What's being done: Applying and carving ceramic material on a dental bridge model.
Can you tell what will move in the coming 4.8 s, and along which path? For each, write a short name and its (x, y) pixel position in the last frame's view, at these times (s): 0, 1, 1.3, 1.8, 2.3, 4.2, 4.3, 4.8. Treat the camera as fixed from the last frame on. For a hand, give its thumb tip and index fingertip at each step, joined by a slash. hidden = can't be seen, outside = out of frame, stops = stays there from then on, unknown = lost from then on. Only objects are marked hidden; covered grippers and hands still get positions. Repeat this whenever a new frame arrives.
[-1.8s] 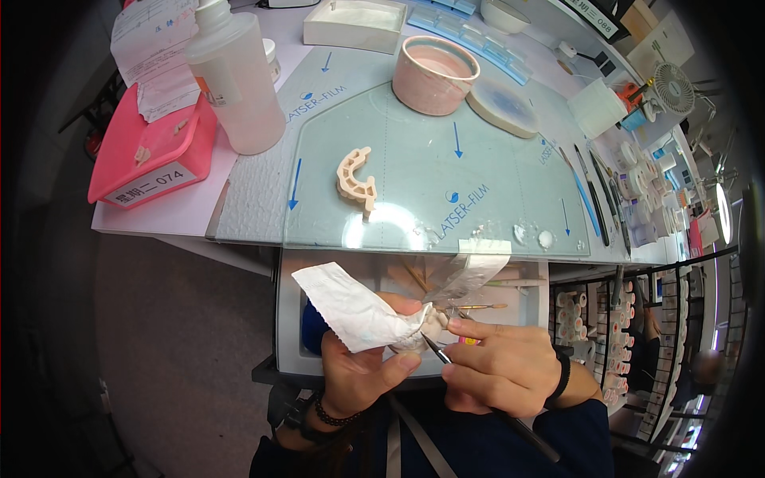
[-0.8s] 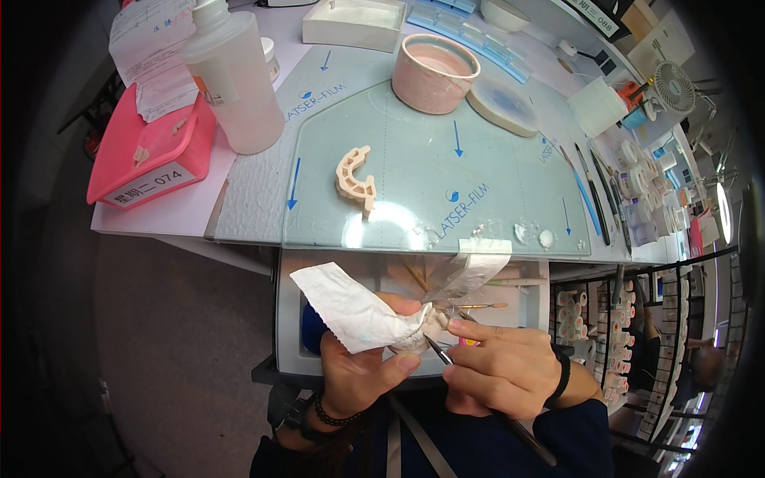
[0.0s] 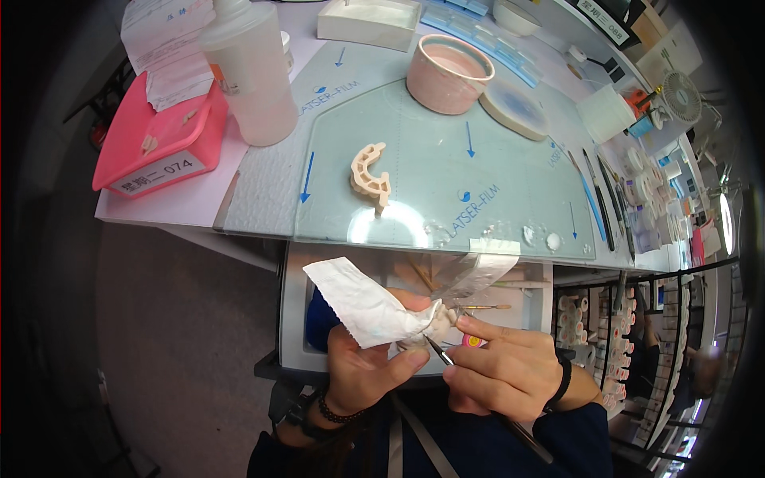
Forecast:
black-handled ceramic brush: (489, 400) (493, 393) (495, 394) (492, 394) (580, 368) (534, 373) (515, 386) (496, 387)
right hand: (451, 388)/(455, 367) (452, 369)/(453, 352) (452, 374)/(455, 355) (452, 372)/(455, 355) (528, 339)/(532, 315) (492, 361)/(486, 355) (480, 361)/(472, 359) (454, 370)/(460, 356)

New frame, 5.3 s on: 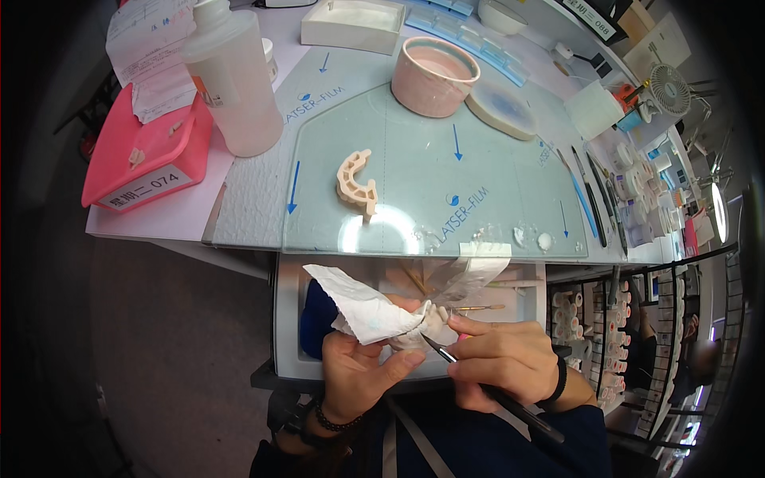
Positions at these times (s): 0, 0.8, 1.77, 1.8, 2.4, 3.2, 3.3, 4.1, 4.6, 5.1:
white paper tissue: (361, 306) (361, 308) (359, 308) (359, 308) (359, 307) (356, 309) (370, 305) stops
black-handled ceramic brush: (493, 391) (494, 393) (618, 287) (617, 285) (601, 287) (594, 289) (578, 326) (486, 391) stops
right hand: (448, 378)/(454, 361) (449, 378)/(456, 361) (589, 266)/(590, 264) (588, 266)/(589, 263) (571, 270)/(573, 265) (563, 276)/(565, 269) (544, 321)/(542, 305) (448, 377)/(448, 359) stops

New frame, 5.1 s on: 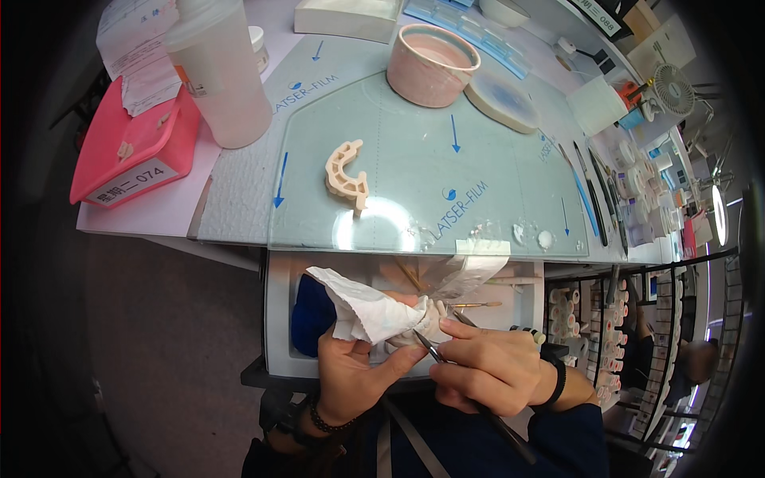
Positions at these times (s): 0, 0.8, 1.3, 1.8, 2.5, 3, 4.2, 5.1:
plaster dental model with bridge: (426, 323) (426, 322) (424, 325) (408, 327) (405, 327) (410, 326) (418, 334) (419, 336)
white paper tissue: (366, 307) (364, 309) (360, 310) (349, 306) (350, 305) (356, 304) (360, 308) (363, 308)
black-handled ceramic brush: (476, 397) (475, 401) (472, 403) (629, 281) (610, 278) (611, 281) (631, 278) (600, 285)
right hand: (441, 376)/(442, 363) (441, 377)/(441, 369) (439, 381)/(438, 372) (611, 257)/(602, 251) (581, 262)/(583, 259) (581, 264)/(584, 262) (614, 257)/(607, 252) (578, 269)/(578, 263)

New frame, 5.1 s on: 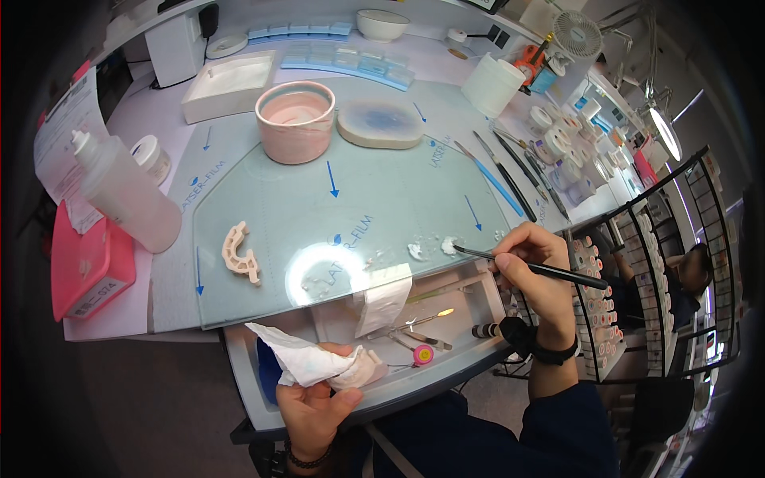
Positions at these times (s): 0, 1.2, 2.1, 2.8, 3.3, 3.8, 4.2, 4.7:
plaster dental model with bridge: (357, 368) (361, 361) (359, 361) (349, 365) (346, 364) (346, 364) (343, 361) (350, 366)
black-handled ceramic brush: (531, 266) (428, 419) (437, 415) (547, 251) (537, 275) (561, 249) (481, 113) (566, 182)
right hand: (500, 259)/(499, 253) (392, 415)/(385, 403) (394, 404)/(386, 396) (513, 245)/(508, 239) (508, 272)/(508, 266) (541, 246)/(536, 238) (452, 121)/(441, 115) (560, 161)/(507, 169)

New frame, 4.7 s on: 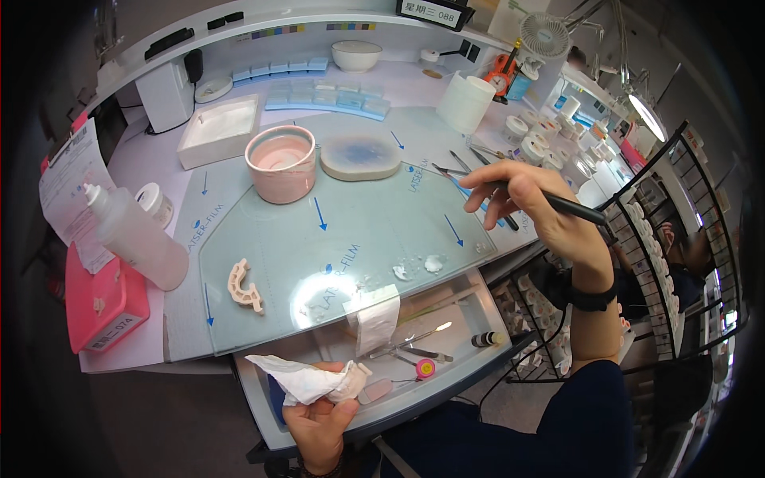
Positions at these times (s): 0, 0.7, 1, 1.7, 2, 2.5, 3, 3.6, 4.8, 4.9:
plaster dental model with bridge: (350, 381) (351, 382) (340, 382) (316, 382) (301, 374) (296, 377) (303, 365) (320, 361) stops
white paper tissue: (300, 379) (300, 374) (292, 377) (265, 387) (254, 385) (258, 382) (266, 374) (285, 364) (292, 369) (292, 370)
black-handled ceramic brush: (526, 191) (556, 280) (624, 233) (581, 188) (478, 390) (362, 416) (367, 413) (428, 385) (424, 421) (421, 421)
small translucent powder jar: (546, 179) (546, 179) (546, 179) (568, 176) (406, 384) (338, 422) (348, 407) (357, 401) (348, 417) (348, 418)
round white jar lid: hidden hidden (560, 166) (498, 296) (435, 383) hidden hidden hidden (430, 211) (430, 211)
left hand: (357, 403)/(330, 368) (352, 398)/(333, 370) (342, 397)/(328, 369) (321, 403)/(294, 367) (306, 402)/(273, 362) (299, 403)/(299, 377) (300, 389)/(313, 363) (312, 386)/(339, 374) (305, 388)/(324, 366) (307, 389)/(324, 365)
right hand: (515, 174)/(472, 187) (538, 272)/(527, 267) (615, 203)/(607, 198) (563, 175)/(580, 168) (425, 409)/(445, 380) (347, 456)/(349, 436) (362, 430)/(347, 432) (399, 398)/(395, 389) (377, 446)/(380, 419) (375, 444)/(379, 418)

